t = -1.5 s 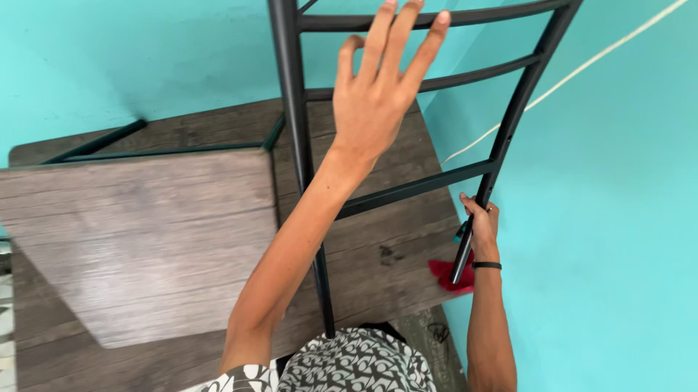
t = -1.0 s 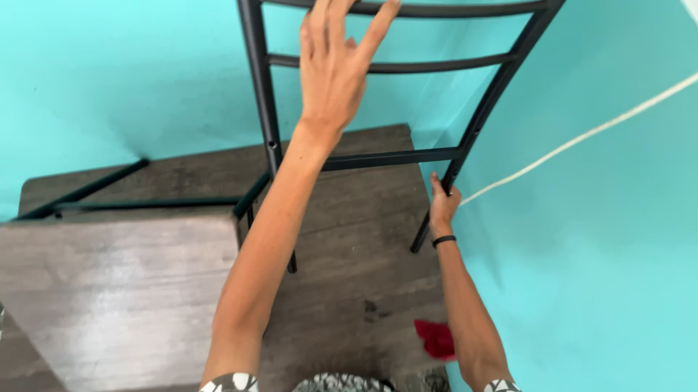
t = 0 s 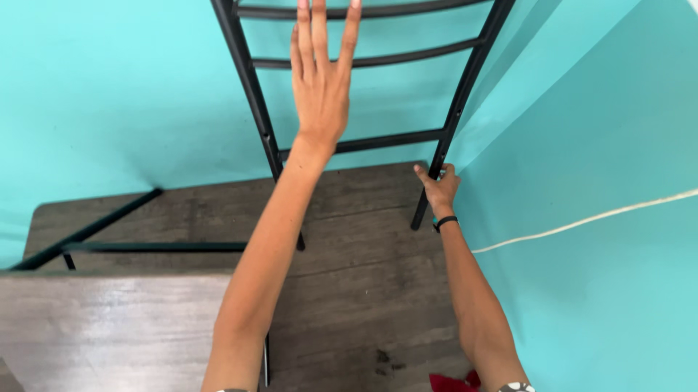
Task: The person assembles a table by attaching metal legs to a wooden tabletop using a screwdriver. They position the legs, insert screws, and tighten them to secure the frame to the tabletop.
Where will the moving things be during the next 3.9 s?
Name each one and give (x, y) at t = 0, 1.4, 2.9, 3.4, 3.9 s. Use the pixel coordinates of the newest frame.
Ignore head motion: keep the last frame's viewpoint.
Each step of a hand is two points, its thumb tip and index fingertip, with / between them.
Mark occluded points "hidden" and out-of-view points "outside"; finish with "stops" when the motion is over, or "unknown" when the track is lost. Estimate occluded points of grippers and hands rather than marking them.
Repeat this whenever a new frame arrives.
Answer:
black metal chair backrest frame: (371, 103) (318, 150) stops
wooden seat with black metal legs: (120, 323) (168, 330) (124, 298) (10, 388) (119, 358)
teal T-handle hex screwdriver: (438, 218) hidden (164, 332) (104, 344) (111, 348)
left hand: (306, 63)/(351, 9) (76, 355)/(95, 352) (113, 343)/(165, 332) (34, 321)/(116, 331) (90, 314)/(130, 311)
right hand: (415, 166)/(436, 169) (275, 314)/(282, 302) (67, 356)/(121, 324) outside/(51, 361) outside/(53, 364)

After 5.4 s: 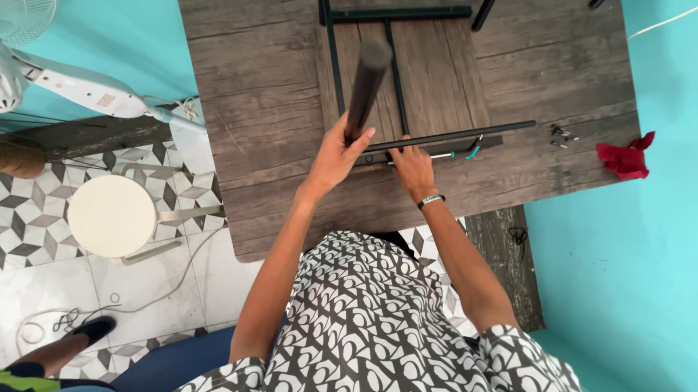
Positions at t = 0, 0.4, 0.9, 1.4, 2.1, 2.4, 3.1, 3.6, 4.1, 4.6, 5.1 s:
wooden seat with black metal legs: (401, 87) (398, 77) (407, 72) (408, 70) (409, 62) stops
teal T-handle hex screwdriver: (462, 152) (450, 177) (395, 172) (386, 220) (389, 197) (386, 195) (388, 191) (383, 188) (384, 189) (384, 198) (381, 202)
left hand: (374, 131)/(367, 126) (367, 146)/(367, 129) (370, 157)/(364, 134) (362, 161)/(364, 149) (363, 149)/(359, 128) (370, 158)/(370, 151) (364, 150)/(369, 153) (363, 150)/(372, 152) (364, 151)/(371, 153) (376, 160)/(371, 159) (374, 160)/(373, 161)
right hand: (396, 165)/(391, 149) (387, 178)/(396, 162) (382, 176)/(391, 166) (370, 178)/(374, 173) (388, 183)/(379, 186) (385, 185)/(376, 188) (389, 185)/(382, 191) (383, 186)/(377, 192) (385, 186)/(379, 192) (381, 184)/(377, 187) (382, 184)/(374, 188)

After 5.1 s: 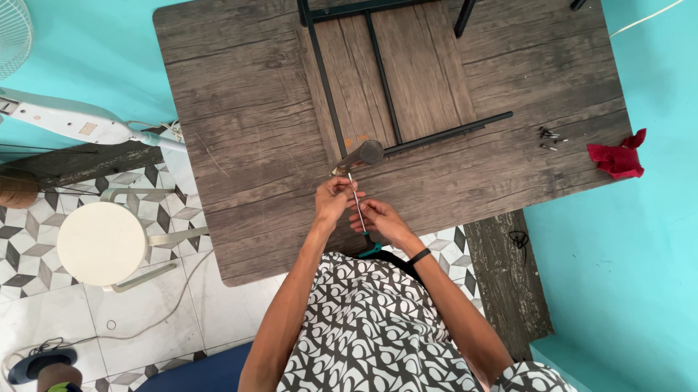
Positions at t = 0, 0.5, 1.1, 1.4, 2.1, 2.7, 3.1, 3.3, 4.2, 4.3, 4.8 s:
right hand: (363, 205)/(355, 210) (360, 210)/(354, 210) (360, 208)/(356, 206) (374, 219)/(382, 210) (368, 248)/(366, 240) (390, 250)/(378, 237) (380, 262)/(388, 232) (388, 248)/(374, 238) (361, 224)/(352, 220) (361, 224)/(352, 221) (351, 226)/(357, 226)

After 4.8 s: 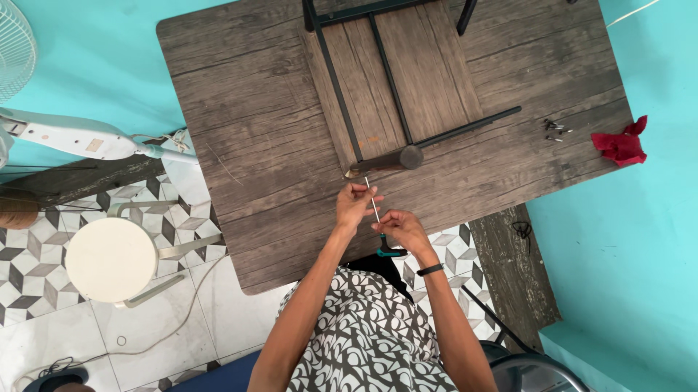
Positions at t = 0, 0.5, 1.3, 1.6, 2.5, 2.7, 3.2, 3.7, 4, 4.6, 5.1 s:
teal T-handle hex screwdriver: (380, 226) (387, 228) (381, 228) (383, 227) (393, 223) (397, 221) (406, 201) (471, 162) (499, 148) (519, 139) (573, 137)
dark metal screw: hidden hidden hidden hidden (368, 178) (370, 178) (384, 175) (455, 131) (486, 119) (504, 117) (543, 126)
left hand: (373, 186)/(368, 188) (371, 186)/(372, 188) (373, 187)/(368, 187) (369, 187)/(373, 184) (370, 179)/(373, 180) (371, 182)/(375, 182) (386, 181)/(390, 183) (452, 144)/(448, 139) (479, 131)/(473, 128) (501, 119)/(498, 115) (542, 127)/(537, 120)
right hand: (374, 228)/(379, 227) (381, 212)/(369, 215) (379, 210)/(371, 211) (378, 210)/(376, 209) (391, 212)/(388, 213) (392, 206)/(391, 208) (399, 181)/(396, 185) (459, 140)/(457, 141) (484, 125)/(482, 127) (505, 116)/(503, 119) (547, 127)/(545, 127)

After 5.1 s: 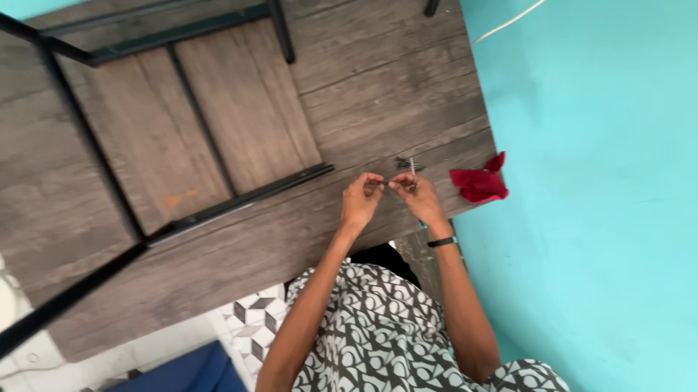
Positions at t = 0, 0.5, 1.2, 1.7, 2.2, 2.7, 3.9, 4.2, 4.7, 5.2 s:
teal T-handle hex screwdriver: (418, 198) (427, 179) (435, 187) (365, 191) (341, 194) (336, 192) (326, 181) (324, 176) (338, 171) (334, 180)
dark metal screw: (386, 183) (407, 175) hidden hidden hidden hidden hidden hidden hidden hidden
left hand: (381, 186)/(378, 177) (385, 189)/(387, 177) (383, 190)/(384, 182) (362, 204)/(360, 209) (327, 200)/(333, 203) (306, 183)/(306, 173) (280, 164)/(279, 175) stops
right hand: (392, 184)/(394, 182) (409, 175)/(414, 174) (422, 159)/(415, 166) (365, 177)/(358, 175) (342, 197)/(348, 171) (328, 194)/(335, 191) (312, 170)/(322, 176) (315, 172)/(326, 178) (332, 174)/(329, 168) (325, 178)/(330, 173)

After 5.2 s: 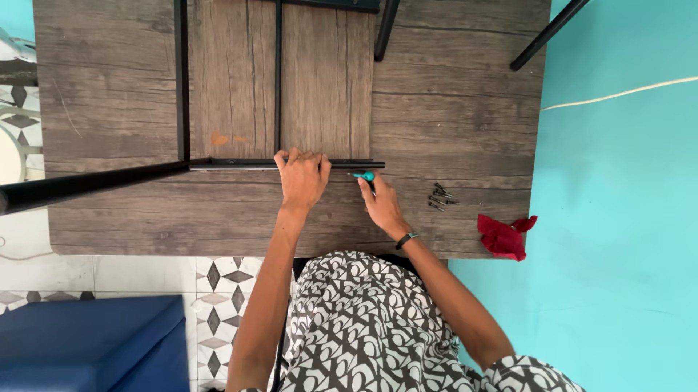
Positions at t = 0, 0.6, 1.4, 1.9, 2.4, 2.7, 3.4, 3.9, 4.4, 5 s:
teal T-handle hex screwdriver: (370, 184) (369, 189) (380, 179) (381, 182) (383, 209) (384, 219) (388, 223) (394, 213) (384, 193) (383, 210)
left hand: (325, 157)/(319, 165) (324, 156)/(320, 165) (325, 157)/(321, 165) (342, 164)/(321, 170) (347, 202)/(329, 204) (347, 209)/(332, 211) (346, 203)/(342, 205) (348, 209)/(335, 216) (352, 209)/(340, 215) (343, 212)/(330, 213)
right hand: (362, 180)/(367, 176) (361, 168)/(362, 160) (355, 169)/(355, 160) (357, 170)/(361, 160) (365, 204)/(366, 190) (363, 213)/(365, 199) (357, 213)/(374, 211) (358, 217)/(381, 214) (357, 191)/(373, 186) (373, 199)/(378, 205)

